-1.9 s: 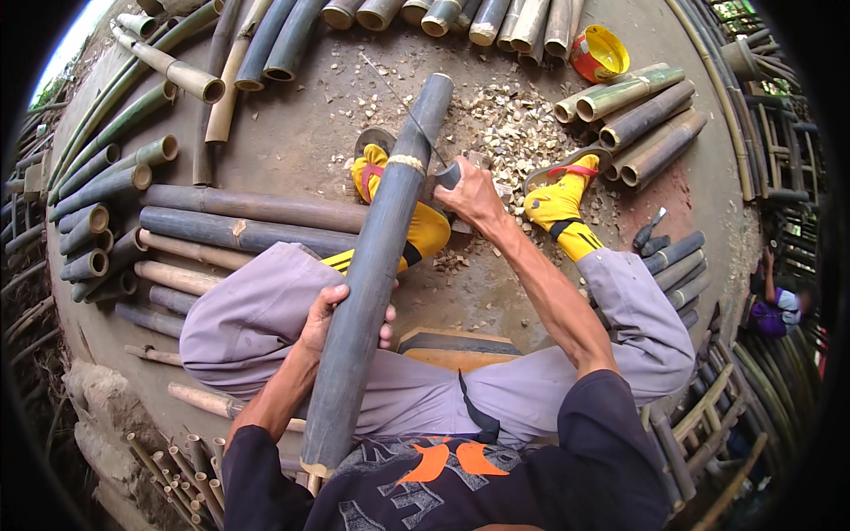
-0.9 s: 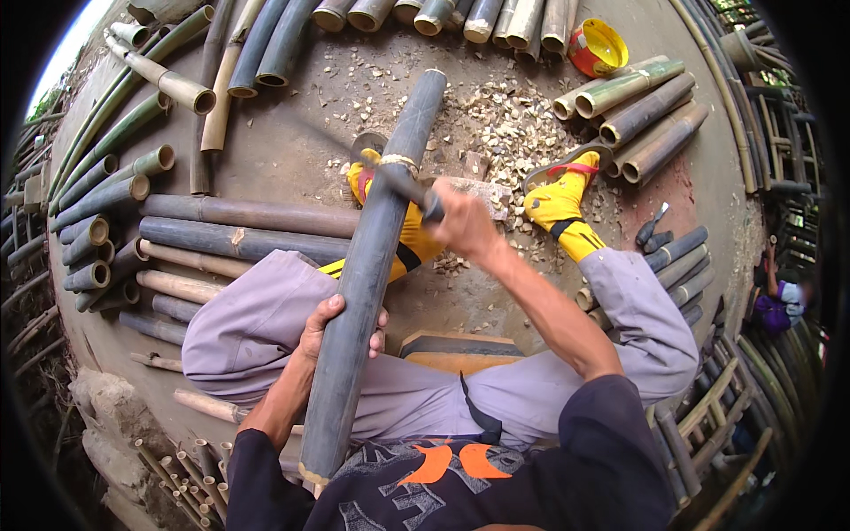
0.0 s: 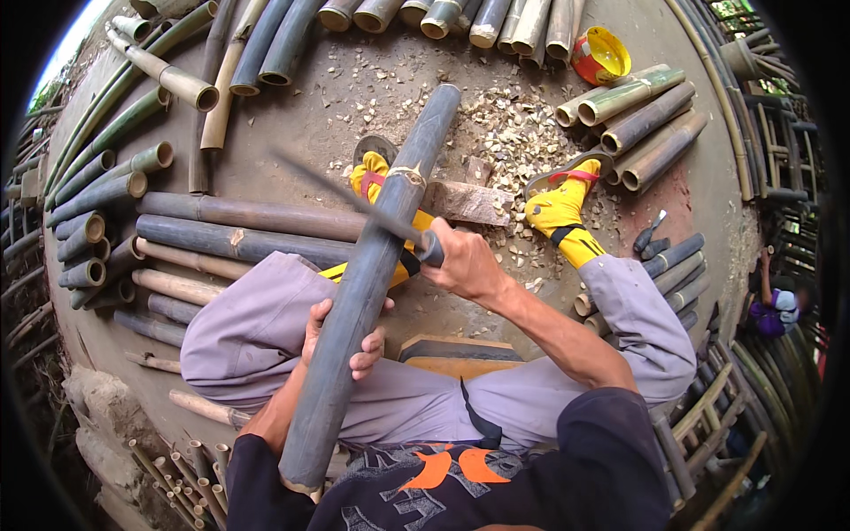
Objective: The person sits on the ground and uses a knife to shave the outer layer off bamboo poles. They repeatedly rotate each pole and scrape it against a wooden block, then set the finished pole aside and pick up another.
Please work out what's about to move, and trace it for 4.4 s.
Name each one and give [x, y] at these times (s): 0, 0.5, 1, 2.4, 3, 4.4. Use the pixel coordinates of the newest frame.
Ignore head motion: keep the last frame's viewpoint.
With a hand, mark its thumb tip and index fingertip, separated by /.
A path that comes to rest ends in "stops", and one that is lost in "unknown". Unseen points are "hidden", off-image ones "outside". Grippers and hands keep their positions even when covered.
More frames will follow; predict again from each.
long knife with dark handle: [368, 210] [417, 187] [477, 177] [472, 209] [472, 209] hidden
dark gray bamboo pole: [369, 269] [375, 265] [432, 261] [679, 355] hidden hidden
dark gray bamboo pole: [240, 242] [240, 242] [240, 242] [240, 242] [240, 242] [219, 174]
left hand: [320, 293]/[391, 297] [324, 298]/[393, 301] [357, 325]/[381, 318] [243, 199]/[244, 171] [291, 265]/[273, 257] [199, 160]/[192, 145]
right hand: [435, 237]/[442, 224] [447, 220]/[459, 208] [478, 247]/[498, 240] [623, 394]/[631, 398] [588, 290]/[593, 276] [327, 417]/[317, 383]

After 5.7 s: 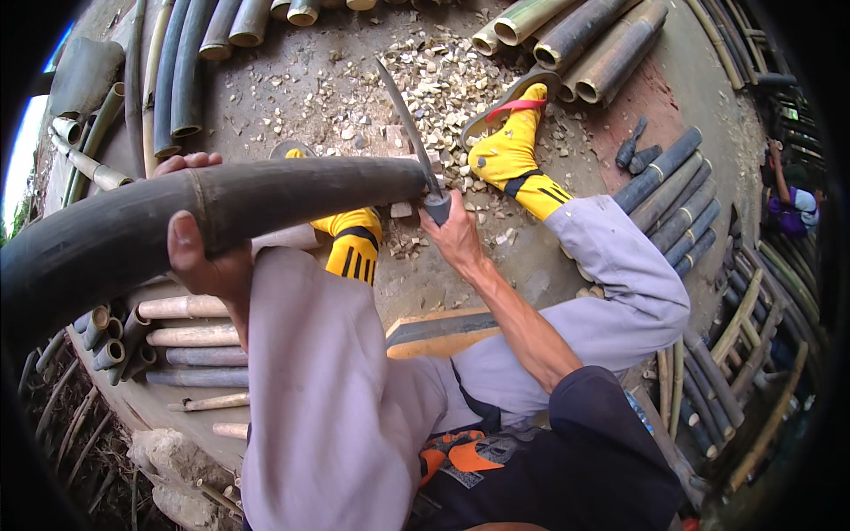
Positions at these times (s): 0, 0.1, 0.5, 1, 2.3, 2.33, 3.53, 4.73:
long knife with dark handle: [416, 142] [417, 142] [411, 144] [423, 133] [416, 145] [414, 146] [405, 143] [401, 151]
dark gray bamboo pole: [219, 206] [222, 204] [218, 201] [211, 224] [211, 226] [211, 228] [209, 232] [216, 228]
left hand: [172, 224]/[168, 155] [180, 222]/[171, 152] [178, 221]/[171, 151] [179, 250]/[148, 180] [167, 262]/[136, 196] [167, 264]/[136, 197] [155, 253]/[156, 199] [149, 262]/[141, 201]

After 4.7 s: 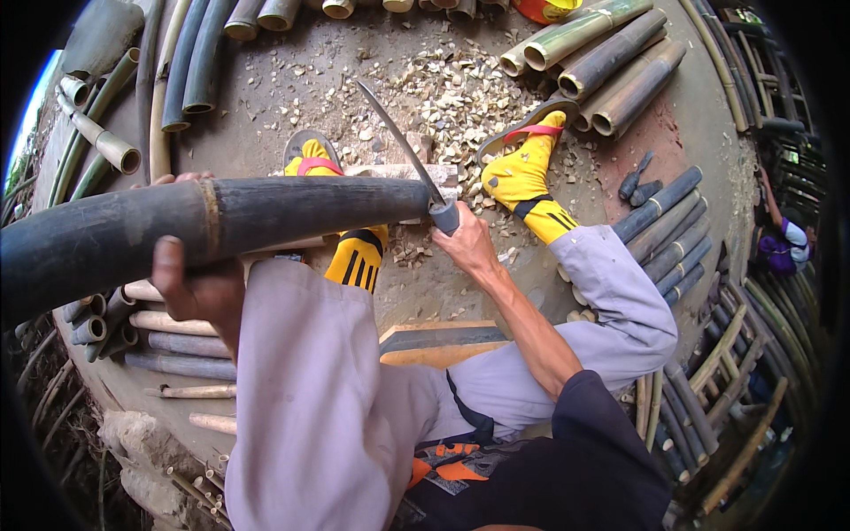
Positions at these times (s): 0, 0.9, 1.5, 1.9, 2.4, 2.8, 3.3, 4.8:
long knife with dark handle: [410, 155] [421, 146] [456, 145] [526, 120] [452, 125] [441, 128] [484, 125] [436, 145]
dark gray bamboo pole: [223, 218] [207, 227] [212, 243] [220, 250] [219, 247] [218, 254] [221, 241] [184, 243]
left hand: [151, 251]/[144, 180] [137, 264]/[127, 202] [148, 296]/[126, 214] [133, 295]/[125, 234] [133, 314]/[116, 239] [144, 324]/[114, 243] [130, 300]/[102, 238] [155, 296]/[136, 271]
right hand: [436, 228]/[447, 212] [443, 223]/[454, 210] [440, 222]/[450, 212] [464, 224]/[483, 214] [444, 232]/[454, 219] [440, 228]/[451, 215] [440, 226]/[455, 211] [439, 224]/[456, 219]

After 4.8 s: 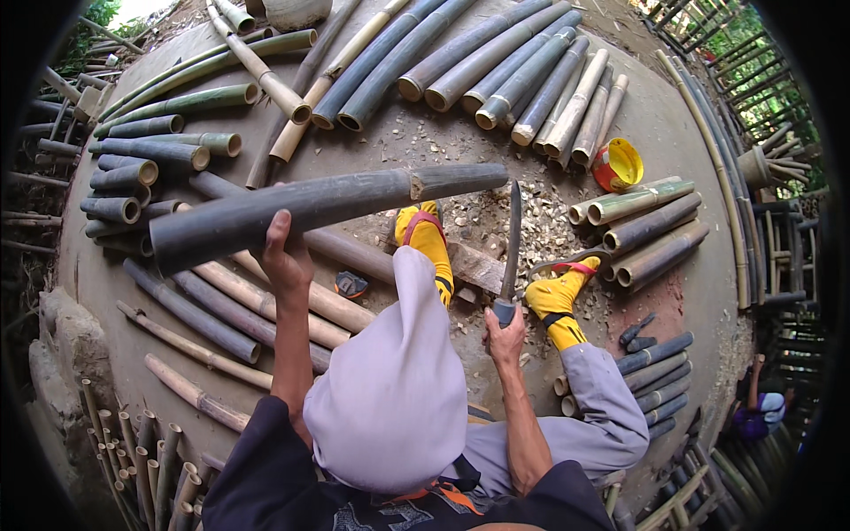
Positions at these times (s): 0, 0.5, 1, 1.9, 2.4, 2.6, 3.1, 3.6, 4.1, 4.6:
long knife with dark handle: [511, 252] [502, 278] [496, 281] [542, 243] [539, 255] [500, 248] [511, 243] [506, 276] [539, 249] [496, 251]
dark gray bamboo pole: [325, 202] [411, 223] [394, 200] [379, 154] [379, 166] [382, 165] [376, 175] [385, 175] [366, 182] [362, 186]
left hand: [277, 215]/[260, 189] [372, 291]/[365, 275] [388, 232]/[376, 197] [387, 138]/[381, 115] [377, 158]/[377, 121] [385, 166]/[378, 122] [375, 175]/[369, 125] [383, 181]/[379, 124] [361, 170]/[368, 140] [355, 186]/[346, 132]
right hand: [489, 308]/[501, 311] [481, 330]/[495, 330] [476, 327]/[494, 324] [496, 307]/[516, 301] [489, 304]/[504, 303] [483, 310]/[498, 308] [482, 310]/[497, 308] [482, 307]/[494, 306] [488, 303]/[505, 299] [485, 306]/[495, 304]

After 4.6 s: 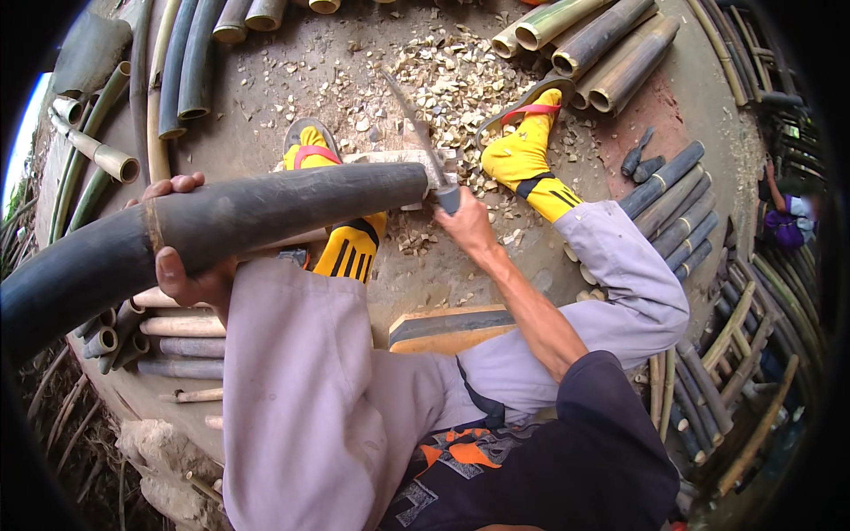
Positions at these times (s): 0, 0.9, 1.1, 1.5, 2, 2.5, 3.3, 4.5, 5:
long knife with dark handle: [421, 137] [425, 135] [488, 111] [478, 115] [476, 116] [426, 146] [421, 144] [415, 143] [426, 141]
dark gray bamboo pole: [179, 234] [185, 239] [184, 234] [186, 232] [183, 227] [190, 225] [188, 234] [186, 243] [182, 259]
left hand: [161, 260]/[134, 193] [158, 262]/[142, 194] [159, 272]/[130, 202] [156, 276]/[132, 188] [139, 245]/[144, 187] [144, 270]/[124, 198] [134, 274]/[118, 208] [128, 308]/[110, 222] [134, 326]/[108, 240]

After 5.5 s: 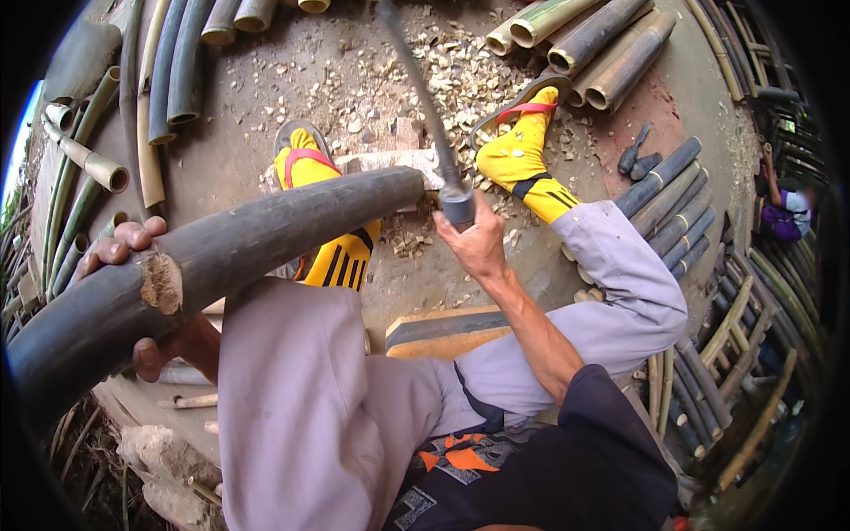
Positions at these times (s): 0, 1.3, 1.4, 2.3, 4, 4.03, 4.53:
long knife with dark handle: [430, 117] [333, 188] [320, 237] [360, 198] [343, 225] [307, 228] [342, 227]
dark gray bamboo pole: [183, 268] [306, 319] [333, 322] [337, 309] [335, 285] stops
left hand: [148, 361]/[91, 258] [266, 382]/[323, 332] [329, 402]/[335, 331] [338, 387]/[336, 329] [312, 351]/[360, 334] [313, 351]/[362, 335] [306, 346]/[358, 331]
right hand: [439, 217]/[453, 200] [396, 276]/[408, 244] [400, 294]/[406, 266] [420, 245]/[429, 229] [394, 241]/[402, 228] [395, 246]/[403, 233] [397, 241]/[411, 223]

